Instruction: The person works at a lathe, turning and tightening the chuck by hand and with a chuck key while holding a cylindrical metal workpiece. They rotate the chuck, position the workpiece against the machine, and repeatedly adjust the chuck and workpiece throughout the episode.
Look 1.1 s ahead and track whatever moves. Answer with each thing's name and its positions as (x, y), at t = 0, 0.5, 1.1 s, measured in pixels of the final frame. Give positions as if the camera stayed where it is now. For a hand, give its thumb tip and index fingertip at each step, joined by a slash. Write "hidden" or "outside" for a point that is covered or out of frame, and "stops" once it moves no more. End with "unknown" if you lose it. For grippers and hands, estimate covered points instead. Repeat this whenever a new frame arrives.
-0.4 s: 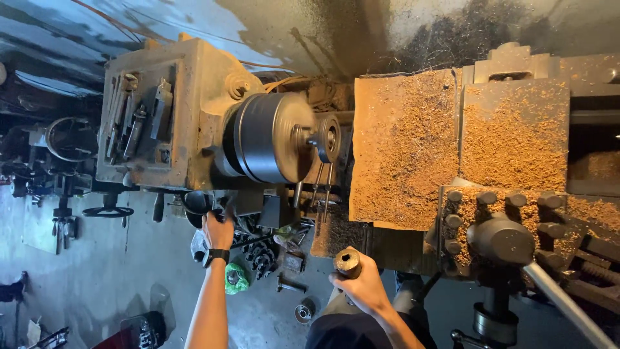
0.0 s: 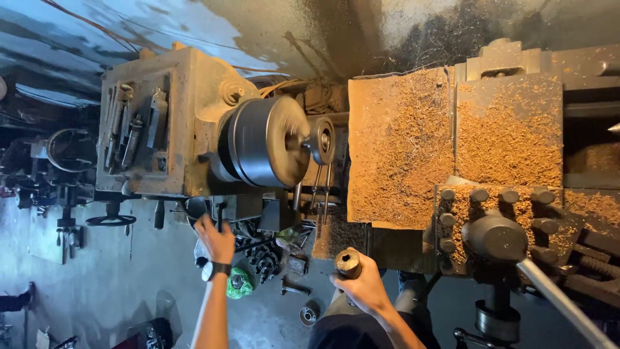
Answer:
left hand: (227, 223)/(213, 213) (294, 235)/(288, 220) (295, 234)/(290, 219)

